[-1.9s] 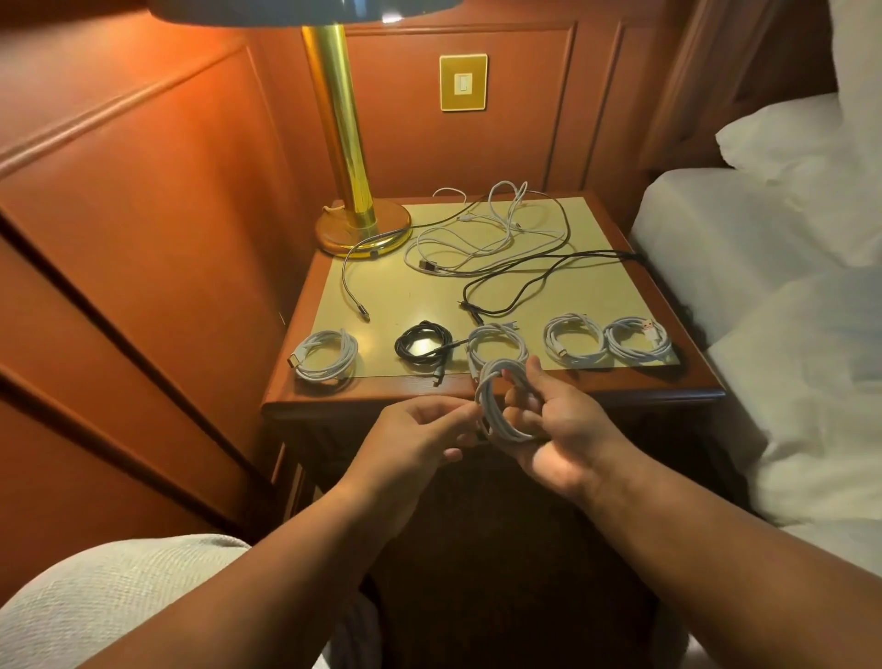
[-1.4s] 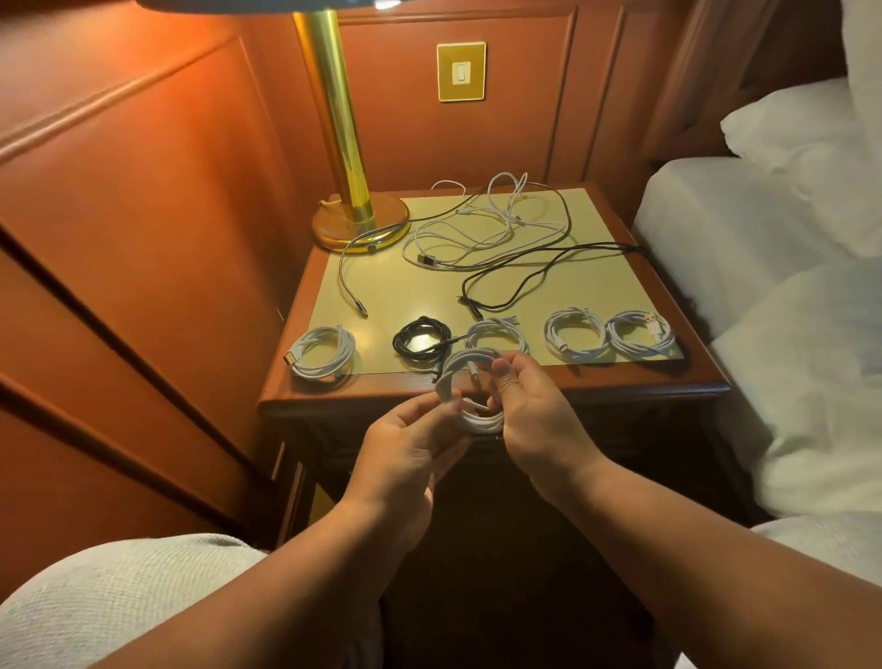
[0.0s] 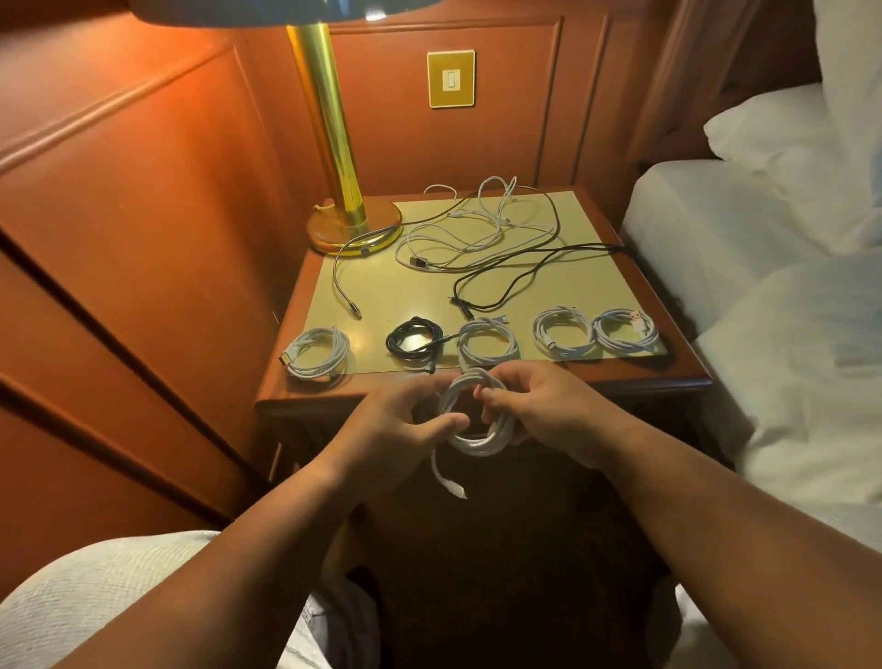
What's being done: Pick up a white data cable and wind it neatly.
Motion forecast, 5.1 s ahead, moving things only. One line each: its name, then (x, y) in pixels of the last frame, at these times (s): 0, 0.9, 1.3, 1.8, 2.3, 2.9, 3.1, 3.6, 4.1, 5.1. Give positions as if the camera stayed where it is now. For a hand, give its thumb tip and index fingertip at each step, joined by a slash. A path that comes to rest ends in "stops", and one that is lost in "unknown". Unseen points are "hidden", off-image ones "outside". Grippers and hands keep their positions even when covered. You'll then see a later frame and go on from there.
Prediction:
white data cable: (477, 412) (455, 386) (452, 389) (480, 370) (532, 328) (536, 324) (540, 326) (536, 315) (547, 302) (605, 291)
left hand: (470, 414)/(486, 369) (424, 374)/(427, 366) (418, 364)/(421, 334) (486, 390)/(484, 328) (576, 336)/(512, 282) (559, 317)/(542, 283) (569, 336)/(550, 292) (571, 309)/(536, 281) (569, 335)/(549, 321) (584, 289)/(595, 266)
right hand: (479, 388)/(470, 397) (472, 375)/(454, 371) (470, 373)/(448, 385) (508, 376)/(490, 376) (578, 316)/(564, 323) (579, 305)/(559, 321) (583, 305)/(559, 319) (577, 301)/(562, 307) (578, 301)/(562, 308) (638, 262)/(644, 264)

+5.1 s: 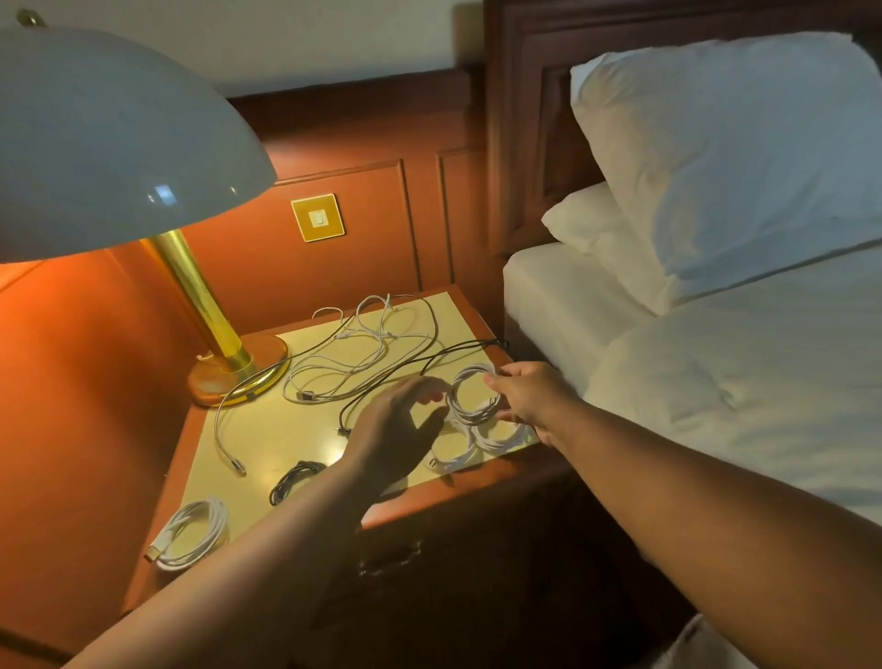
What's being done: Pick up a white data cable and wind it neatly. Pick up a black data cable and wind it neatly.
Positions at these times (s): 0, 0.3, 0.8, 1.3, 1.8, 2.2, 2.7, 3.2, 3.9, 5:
black data cable: (420, 363) (420, 363) (415, 368) (397, 359) (443, 333) (504, 322) (495, 340) (506, 329) (463, 298) (328, 196)
left hand: (442, 409)/(447, 385) (417, 388)/(415, 377) (395, 389)/(392, 387) (395, 347)/(395, 348) (449, 349)/(448, 329) (481, 339)/(488, 344) (464, 313)/(468, 316) (443, 311)/(440, 314) (424, 249)/(415, 251) (138, 251)/(115, 190)
right hand: (484, 373)/(496, 367) (483, 360)/(496, 354) (479, 363)/(490, 372) (403, 325)/(387, 359) (434, 307)/(428, 336) (537, 253)/(516, 267) (490, 349)/(510, 363) (543, 263)/(526, 281) (485, 280)/(494, 269) (333, 206)/(340, 271)

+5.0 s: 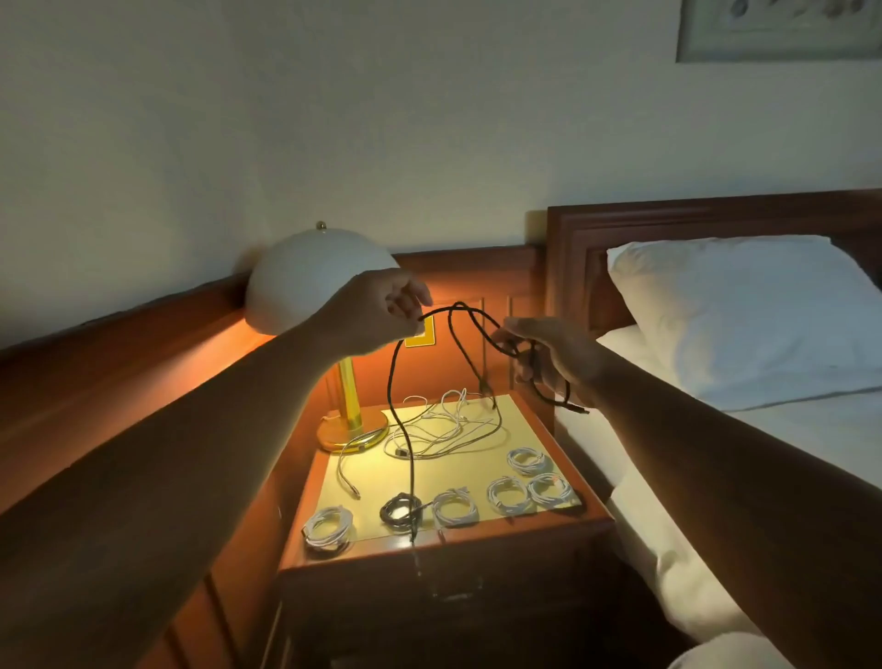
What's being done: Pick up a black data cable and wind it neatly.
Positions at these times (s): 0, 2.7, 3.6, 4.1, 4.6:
black data cable: (466, 317) (439, 445) (436, 439) (437, 449) (434, 502)
right hand: (502, 321)/(491, 346) (432, 453)/(438, 472) (442, 451)/(448, 472) (437, 398)/(435, 417) (432, 497)/(438, 539)

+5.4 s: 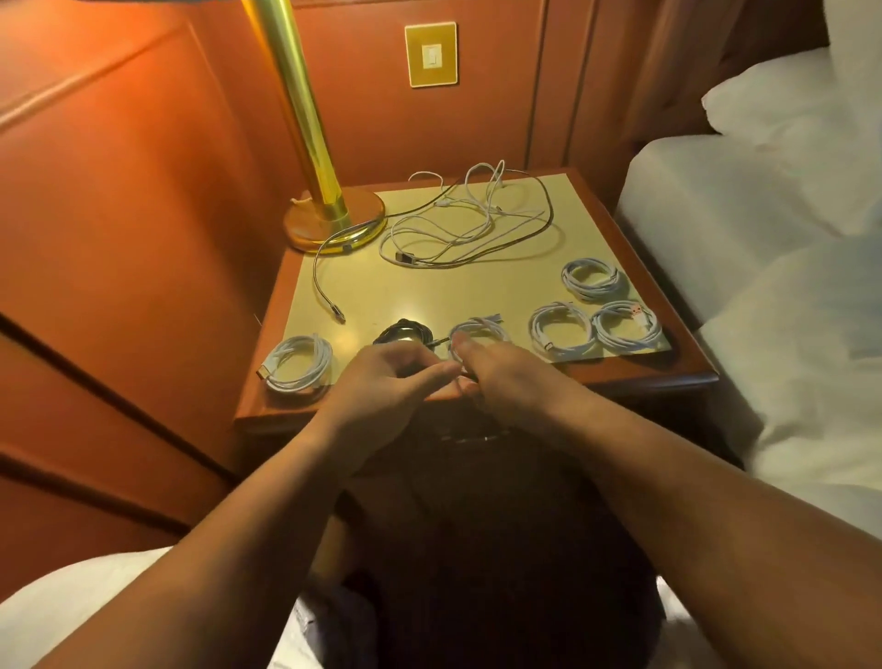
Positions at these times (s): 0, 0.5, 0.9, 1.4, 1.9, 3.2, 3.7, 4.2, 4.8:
black data cable: (466, 372) (489, 356) (494, 348) (456, 389) (500, 329) (464, 384) (495, 346) (456, 406) (444, 375)
left hand: (463, 360)/(457, 380) (478, 378)/(492, 416) (462, 420)/(489, 437) (450, 360)/(455, 377) (480, 392)/(503, 422) (461, 358)/(479, 397) (476, 400)/(479, 426) (490, 407)/(459, 396) (417, 343)/(432, 401)
right hand: (451, 331)/(451, 385) (505, 296)/(492, 320) (436, 388)/(464, 392) (464, 348)/(492, 392) (466, 321)/(448, 347) (482, 314)/(449, 372) (442, 364)/(461, 396) (446, 345)/(435, 421) (460, 335)/(433, 339)

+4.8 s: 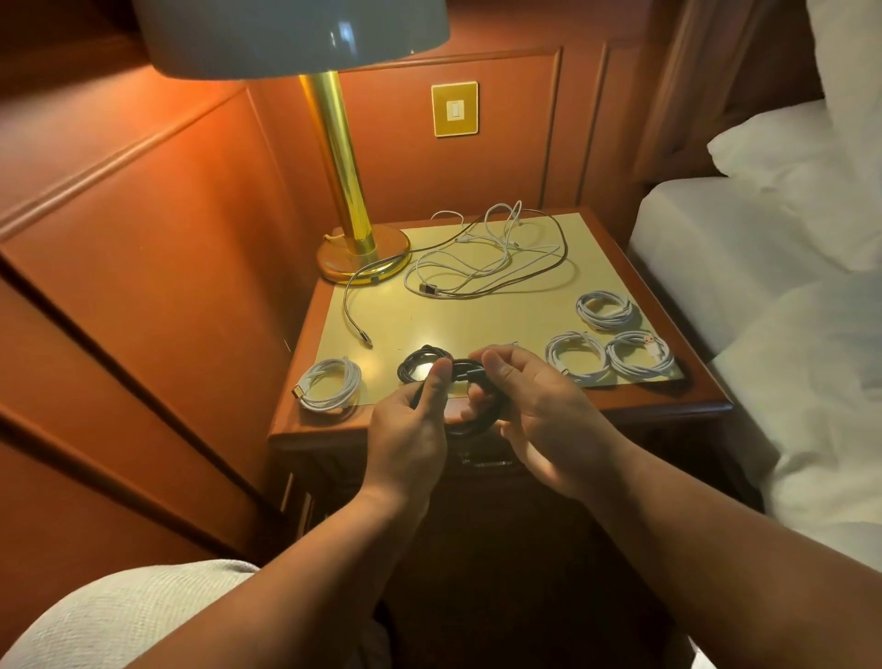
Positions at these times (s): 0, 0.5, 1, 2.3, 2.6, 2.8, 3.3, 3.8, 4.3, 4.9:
black data cable: (469, 393) (502, 381) (492, 398) (484, 418) (496, 419) (486, 413) (494, 419) (505, 382) (487, 393) (469, 404)
left hand: (445, 364)/(457, 418) (465, 377)/(471, 380) (496, 416)/(493, 398) (479, 400)/(506, 407) (487, 426)/(505, 400) (466, 381)/(499, 408) (479, 408)/(460, 413) (484, 392)/(490, 402) (482, 398)/(453, 389) (459, 383)/(457, 374)
right hand: (484, 357)/(459, 361) (520, 340)/(507, 342) (507, 355)/(487, 361) (498, 361)/(487, 374) (500, 365)/(489, 378) (498, 362)/(487, 372) (500, 371)/(488, 379) (529, 344)/(519, 345) (519, 352)/(500, 352) (484, 372)/(457, 388)

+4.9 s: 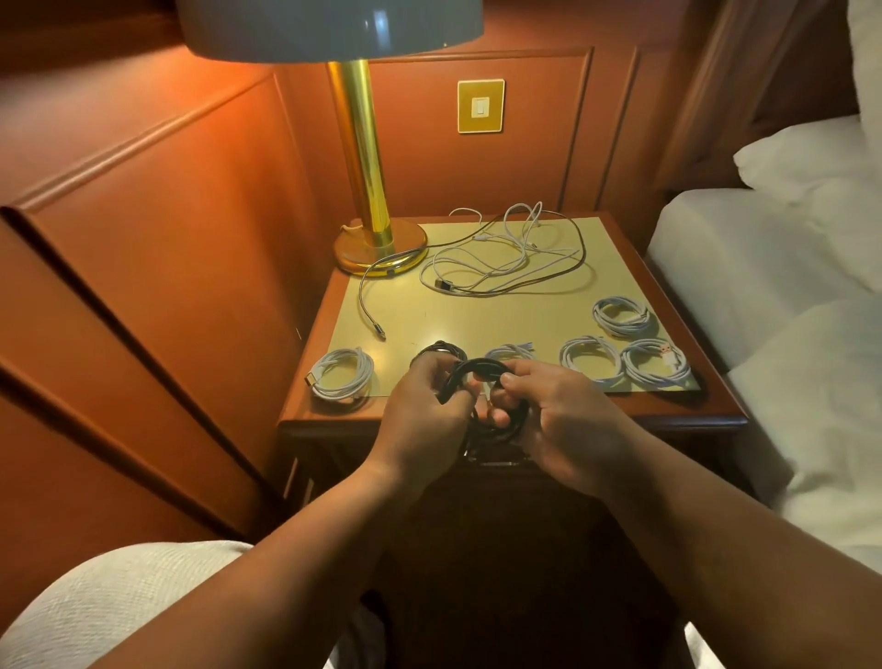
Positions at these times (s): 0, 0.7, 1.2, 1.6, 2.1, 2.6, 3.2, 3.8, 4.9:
black data cable: (484, 401) (489, 388) (504, 397) (502, 395) (501, 387) (512, 373) (503, 377) (500, 377) (520, 325)
left hand: (474, 380)/(472, 371) (450, 365)/(486, 380) (495, 399)/(504, 407) (483, 396)/(488, 409) (479, 375)/(491, 389) (476, 386)/(510, 383) (494, 389)/(473, 357) (495, 385)/(491, 356) (511, 311)/(502, 288)
right hand: (501, 371)/(472, 385) (514, 352)/(490, 354) (529, 364)/(495, 373) (518, 358)/(485, 370) (516, 354)/(483, 358) (533, 347)/(504, 343) (526, 357)/(496, 356) (527, 359)/(490, 354) (535, 316)/(532, 314)

